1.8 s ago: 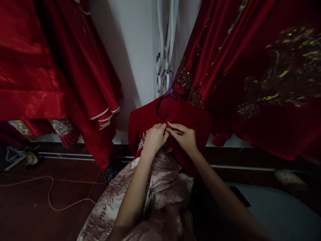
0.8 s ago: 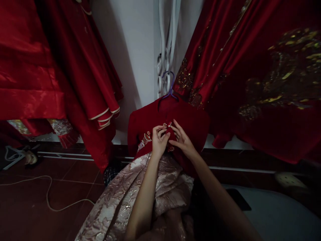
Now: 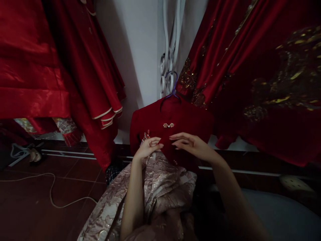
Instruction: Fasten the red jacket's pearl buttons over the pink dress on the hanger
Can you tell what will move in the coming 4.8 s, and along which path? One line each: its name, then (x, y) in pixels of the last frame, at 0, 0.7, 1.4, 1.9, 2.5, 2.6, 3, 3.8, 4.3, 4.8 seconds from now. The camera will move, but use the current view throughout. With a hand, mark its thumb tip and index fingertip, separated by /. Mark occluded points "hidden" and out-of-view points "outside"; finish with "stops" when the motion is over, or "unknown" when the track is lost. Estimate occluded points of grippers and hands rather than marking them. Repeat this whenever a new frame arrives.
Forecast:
left hand: (164, 146)/(164, 142) (160, 146)/(161, 142) (153, 141)/(149, 134) (151, 139)/(149, 135) (151, 138)/(151, 134) (150, 138)/(151, 136) (148, 138)/(146, 136) (151, 140)/(151, 134) stops
right hand: (177, 146)/(171, 139) (161, 148)/(168, 144) (164, 144)/(168, 140) (158, 138)/(163, 136) (155, 135)/(157, 134) (154, 135)/(156, 134) (156, 137)/(157, 135) (156, 137)/(158, 136) (155, 135)/(157, 135) (154, 135)/(155, 135)

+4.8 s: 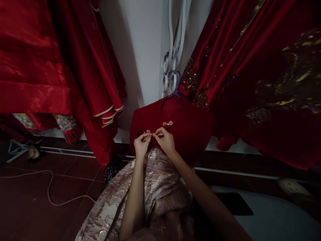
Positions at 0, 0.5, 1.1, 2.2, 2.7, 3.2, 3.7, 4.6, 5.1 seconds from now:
left hand: (151, 137)/(151, 135) (152, 138)/(151, 134) (147, 149)/(144, 144) (148, 151)/(148, 142) (147, 150)/(147, 147) (159, 158)/(162, 153) (158, 158)/(160, 153) (160, 154)/(160, 150) (158, 151)/(160, 149)
right hand: (155, 135)/(156, 135) (155, 133)/(156, 132) (162, 150)/(161, 148) (161, 155)/(163, 153) (161, 153)/(164, 151) (173, 141)/(177, 141) (173, 157)/(174, 153) (161, 149)/(159, 139) (162, 148)/(158, 140)

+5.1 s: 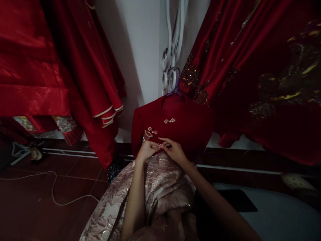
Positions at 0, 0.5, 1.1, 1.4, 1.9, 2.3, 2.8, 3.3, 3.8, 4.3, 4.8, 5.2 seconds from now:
red jacket with pearl buttons: (173, 127) (174, 128) (174, 128) (174, 128) (174, 128) (174, 128) (178, 129) (180, 130) (181, 130) (184, 130) (182, 115) (171, 122)
pink brocade dress: (154, 191) (154, 191) (154, 191) (154, 191) (154, 191) (154, 191) (154, 191) (154, 191) (154, 191) (154, 191) (154, 191) (168, 181)
purple wire hanger: (176, 91) (176, 91) (176, 91) (176, 91) (176, 91) (176, 91) (176, 91) (176, 91) (176, 91) (176, 91) (176, 91) (182, 108)
left hand: (160, 150)/(161, 148) (160, 151)/(159, 149) (162, 153)/(159, 151) (162, 151)/(159, 150) (153, 136)/(154, 134) (154, 135)/(154, 133) (174, 124)/(172, 122) (176, 125)/(175, 123) (175, 124)/(175, 123) (167, 117)/(167, 113) (145, 114)/(144, 105) (138, 133)/(137, 132)
right hand: (163, 147)/(159, 139) (163, 148)/(159, 141) (168, 145)/(165, 143) (164, 151)/(161, 147) (170, 157)/(166, 154) (170, 159)/(166, 156) (181, 163)/(175, 160) (179, 154)/(173, 151) (180, 152)/(174, 149) (173, 115)/(175, 110) (195, 110)/(201, 112) (209, 114)/(208, 118)

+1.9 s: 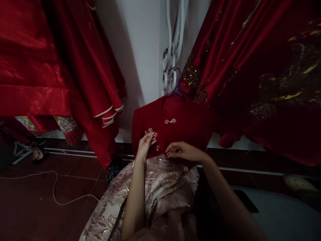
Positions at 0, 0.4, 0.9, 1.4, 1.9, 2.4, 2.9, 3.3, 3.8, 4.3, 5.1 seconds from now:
red jacket with pearl buttons: (174, 128) (173, 128) (178, 129) (180, 130) (181, 130) (185, 129) (183, 115) (171, 122) (150, 140) stops
pink brocade dress: (155, 193) (155, 193) (155, 193) (155, 193) (155, 193) (155, 193) (155, 193) (162, 178) (162, 179) (160, 177) (162, 182)
purple wire hanger: (176, 92) (176, 92) (176, 92) (176, 92) (176, 92) (176, 92) (176, 92) (182, 107) (179, 107) (177, 109) (177, 109)
left hand: (153, 136)/(154, 134) (154, 134)/(154, 133) (174, 124)/(172, 122) (176, 125)/(175, 123) (175, 124)/(175, 123) (167, 117)/(167, 112) (145, 114)/(144, 105) (138, 133)/(137, 132) (154, 111)/(149, 116) (138, 119)/(133, 126) (177, 140)/(174, 139)
right hand: (170, 156)/(166, 153) (170, 159)/(166, 155) (181, 163)/(175, 160) (179, 153)/(172, 151) (180, 152)/(174, 149) (173, 115)/(175, 110) (195, 109)/(201, 112) (209, 114)/(208, 117) (210, 111)/(206, 110) (220, 114)/(219, 114) (227, 126)/(223, 124)

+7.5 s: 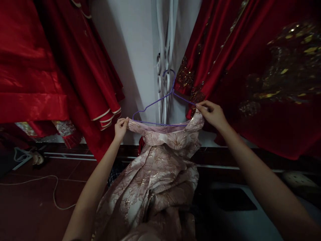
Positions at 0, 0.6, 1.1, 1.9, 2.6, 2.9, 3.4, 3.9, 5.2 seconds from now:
red jacket with pearl buttons: (141, 143) (141, 143) (141, 143) (142, 141) (129, 133) (143, 131) (142, 130) (155, 123) (172, 125)
pink brocade dress: (156, 178) (156, 177) (157, 177) (157, 176) (156, 178) (157, 178) (152, 192) stops
purple wire hanger: (170, 109) (170, 110) (170, 109) (169, 110) (168, 111) (169, 111) (169, 94) stops
left hand: (128, 120)/(129, 121) (129, 116)/(131, 118) (127, 119)/(129, 120) (141, 142)/(140, 139) (143, 101)/(140, 100) (159, 96)/(155, 99) (153, 105)/(147, 108) (150, 111)/(150, 110) (158, 114)/(155, 114)
right hand: (197, 107)/(196, 107) (198, 106)/(197, 107) (198, 106)/(197, 107) (195, 108)/(195, 108) (195, 110)/(195, 112) (191, 106)/(191, 114) (170, 126)/(171, 126) (191, 106)/(193, 105) (173, 123)/(174, 119)

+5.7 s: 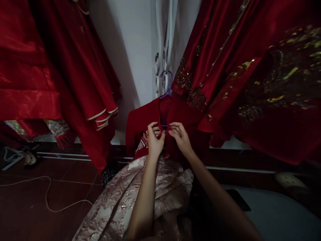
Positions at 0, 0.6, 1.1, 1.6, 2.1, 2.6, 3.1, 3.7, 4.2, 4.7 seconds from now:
left hand: (165, 131)/(158, 125) (165, 133)/(164, 131) (166, 134)/(167, 132) (165, 134)/(166, 132) (164, 131)/(167, 129) (160, 132)/(164, 128) (147, 134)/(147, 132) (146, 137)/(145, 133) stops
right hand: (170, 132)/(172, 127) (170, 131)/(170, 127) (170, 131)/(166, 125) (168, 132)/(166, 124) (167, 133)/(167, 119) (180, 140)/(174, 127) (179, 140)/(171, 134) (152, 138)/(151, 132) (151, 134)/(149, 128) (156, 138)/(153, 132)

